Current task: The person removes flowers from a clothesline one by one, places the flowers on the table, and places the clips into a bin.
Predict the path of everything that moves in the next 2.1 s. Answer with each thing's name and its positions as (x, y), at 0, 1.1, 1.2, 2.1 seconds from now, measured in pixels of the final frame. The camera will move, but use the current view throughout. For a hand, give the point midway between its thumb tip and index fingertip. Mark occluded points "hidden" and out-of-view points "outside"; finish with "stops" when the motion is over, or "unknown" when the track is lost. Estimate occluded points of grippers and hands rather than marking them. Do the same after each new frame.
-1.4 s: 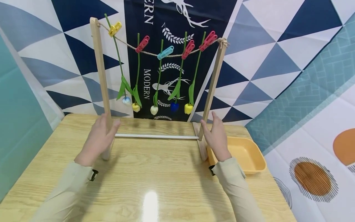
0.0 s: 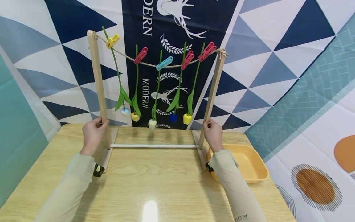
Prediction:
left hand: (113, 119) (110, 122) (110, 122) (102, 111)

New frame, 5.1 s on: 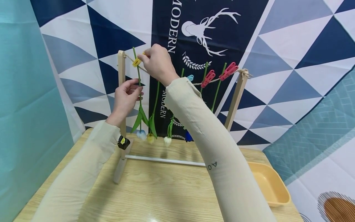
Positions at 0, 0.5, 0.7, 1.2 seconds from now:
light blue tulip: (140, 104) (136, 108) (131, 109) (129, 110)
yellow clip: (139, 61) (140, 58) (142, 57) (155, 65)
left hand: (147, 83) (146, 86) (144, 87) (143, 95)
right hand: (146, 59) (151, 54) (152, 52) (166, 61)

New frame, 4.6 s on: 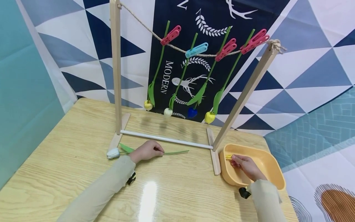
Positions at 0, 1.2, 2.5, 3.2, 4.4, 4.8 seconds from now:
pale yellow tulip: (156, 73) (156, 73) (156, 73) (156, 73) (153, 78) (149, 79)
yellow clip: (230, 157) (236, 163) stops
left hand: (170, 154) (164, 138) (163, 69) (168, 68) (165, 72) (162, 72)
right hand: (236, 157) (242, 142) (196, 42) (184, 23) (180, 39) (183, 35)

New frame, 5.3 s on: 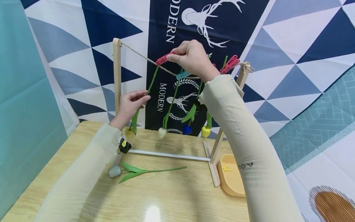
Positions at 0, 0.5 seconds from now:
red clip: (164, 59) (172, 57)
right hand: (174, 56) (181, 55)

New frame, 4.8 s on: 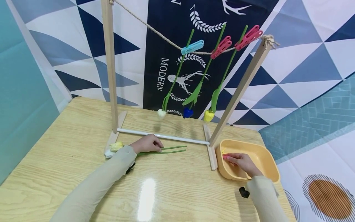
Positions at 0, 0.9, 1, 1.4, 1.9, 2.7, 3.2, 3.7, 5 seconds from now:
left hand: (168, 150) (167, 151) (167, 151) (167, 151) (167, 143) (172, 90) (180, 80) (186, 71) (184, 74)
right hand: (232, 157) (239, 143) (238, 141) (228, 135) (220, 121) (210, 59) (206, 40) (202, 46) (203, 49)

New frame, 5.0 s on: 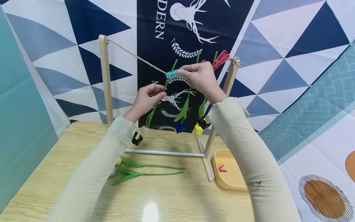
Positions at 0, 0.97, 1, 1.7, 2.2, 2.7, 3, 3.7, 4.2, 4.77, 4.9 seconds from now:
white tulip: (159, 99) (150, 103) (150, 103) (146, 121) (145, 137) (144, 150) (142, 155) (141, 160) stops
light blue clip: (174, 73) (176, 67) (177, 67) (194, 91) (209, 123) (220, 142) (222, 149) (222, 166) (222, 168) (222, 173) (222, 173)
left hand: (171, 91) (161, 96) (161, 96) (161, 116) (162, 134) (165, 149) (165, 154) (165, 161) stops
right hand: (183, 71) (187, 65) (187, 65) (204, 89) (219, 122) (230, 140) (231, 149) (230, 165) (228, 169) (227, 169) (228, 166)

